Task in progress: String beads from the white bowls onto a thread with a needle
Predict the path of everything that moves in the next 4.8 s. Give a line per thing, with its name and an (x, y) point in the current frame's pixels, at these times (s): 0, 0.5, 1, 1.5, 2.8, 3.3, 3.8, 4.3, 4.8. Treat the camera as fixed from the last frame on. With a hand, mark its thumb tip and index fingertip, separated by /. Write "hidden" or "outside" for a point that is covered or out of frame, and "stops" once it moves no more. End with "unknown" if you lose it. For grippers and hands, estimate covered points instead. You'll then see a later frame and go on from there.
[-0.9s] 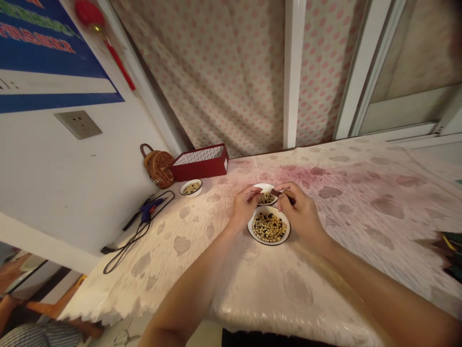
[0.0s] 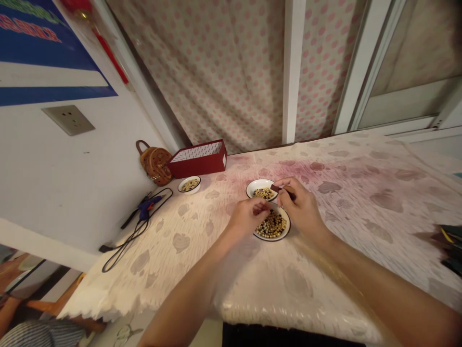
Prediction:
small dark red-brown hand tool: (279, 190) (271, 196) (270, 196) (270, 197) (280, 189) (279, 190) (271, 194) stops
left hand: (268, 213)/(272, 210) (265, 200)/(262, 195) (264, 200)/(261, 194) (265, 201)/(261, 194) (273, 218)/(277, 210) (269, 219)/(277, 214) (262, 195)/(257, 190) (266, 199)/(260, 191) (266, 199)/(261, 192)
right hand: (282, 192)/(276, 188) (273, 198)/(267, 195) (272, 199)/(266, 195) (273, 200)/(266, 196) (283, 191)/(276, 187) (282, 192)/(276, 188) (273, 198)/(267, 194) stops

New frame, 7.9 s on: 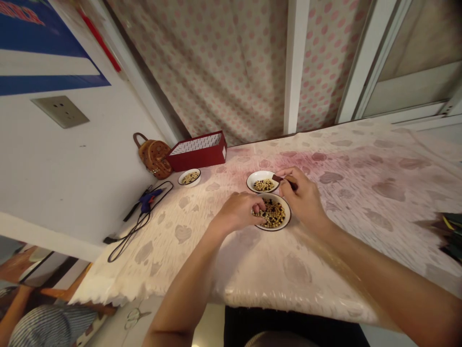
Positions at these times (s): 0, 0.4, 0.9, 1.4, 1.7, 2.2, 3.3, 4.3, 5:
small dark red-brown hand tool: (280, 179) (280, 179) (279, 180) (268, 186) (267, 187) (274, 183) (280, 179) (271, 187) (272, 187)
left hand: (263, 220)/(263, 214) (261, 214)/(265, 214) (267, 206)/(267, 206) (268, 194)/(261, 192) (269, 194)/(264, 193) (266, 192)/(261, 191) (268, 206)/(272, 206) (266, 191)/(264, 185) (265, 189)/(262, 184)
right hand: (284, 182)/(278, 178) (285, 182)/(279, 177) (282, 183)/(276, 179) (272, 190)/(265, 186) (271, 191)/(264, 187) (277, 185)/(271, 181) (284, 182)/(278, 177) (275, 189)/(269, 185) (275, 188)/(270, 185)

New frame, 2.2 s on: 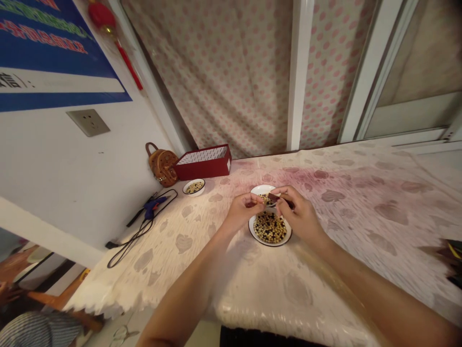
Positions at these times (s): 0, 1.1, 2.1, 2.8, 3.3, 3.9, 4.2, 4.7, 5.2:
left hand: (268, 206)/(263, 204) (270, 220)/(274, 221) (268, 204)/(265, 198) (267, 203)/(264, 198) (265, 198)/(264, 192) (273, 228)/(282, 222) (269, 222)/(278, 220) (270, 223)/(279, 220) (268, 204)/(264, 195)
right hand: (279, 200)/(273, 196) (286, 197)/(279, 192) (276, 204)/(271, 199) (276, 202)/(271, 199) (282, 198)/(278, 193) (285, 196)/(280, 190) (285, 196)/(280, 191) (285, 196)/(280, 192) (278, 201)/(272, 196)

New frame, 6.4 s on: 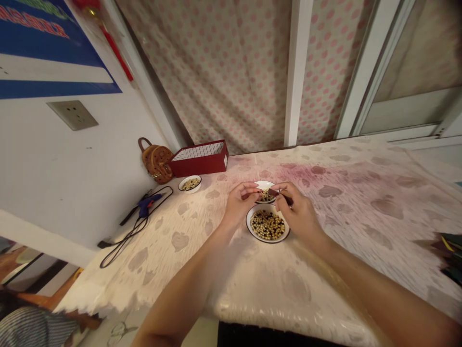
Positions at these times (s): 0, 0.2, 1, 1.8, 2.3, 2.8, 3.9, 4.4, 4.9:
left hand: (262, 195)/(259, 188) (263, 195)/(263, 185) (239, 208)/(238, 216) (274, 233)/(274, 224) (268, 216)/(274, 217) (265, 200)/(265, 194) (267, 202)/(264, 193) (267, 202)/(264, 192) (265, 199)/(262, 190)

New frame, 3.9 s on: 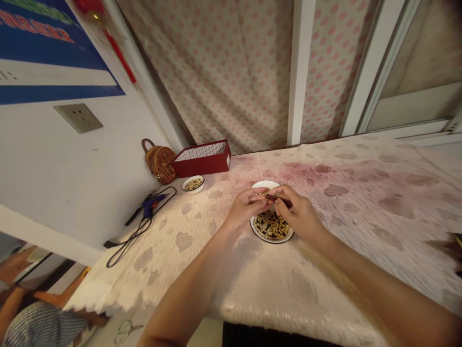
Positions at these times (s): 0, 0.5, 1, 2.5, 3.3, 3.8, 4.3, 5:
small dark red-brown hand tool: (274, 198) (274, 197) (276, 195) (283, 191) (279, 194) stops
left hand: (271, 202)/(268, 192) (271, 202)/(267, 192) (269, 199)/(266, 189) (273, 214)/(280, 209) (272, 202)/(270, 195) (272, 200)/(267, 193) stops
right hand: (278, 202)/(271, 197) (278, 201)/(271, 197) (280, 198)/(274, 193) (286, 194)/(280, 188) (282, 196)/(276, 191) (279, 200)/(273, 195) stops

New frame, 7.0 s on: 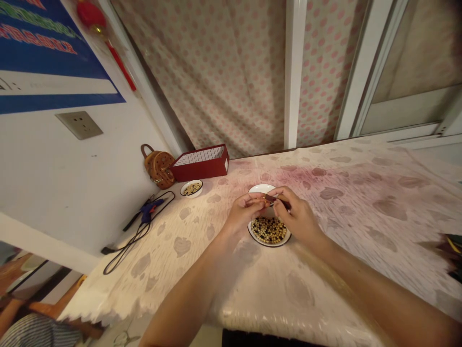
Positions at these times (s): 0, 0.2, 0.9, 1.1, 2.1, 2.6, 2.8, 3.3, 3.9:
left hand: (269, 204)/(265, 198) (268, 204)/(264, 197) (268, 204)/(264, 196) (269, 204)/(263, 196) (274, 225)/(278, 217) (270, 222)/(278, 217) (269, 221)/(276, 215) (268, 202)/(265, 196) (269, 204)/(265, 197)

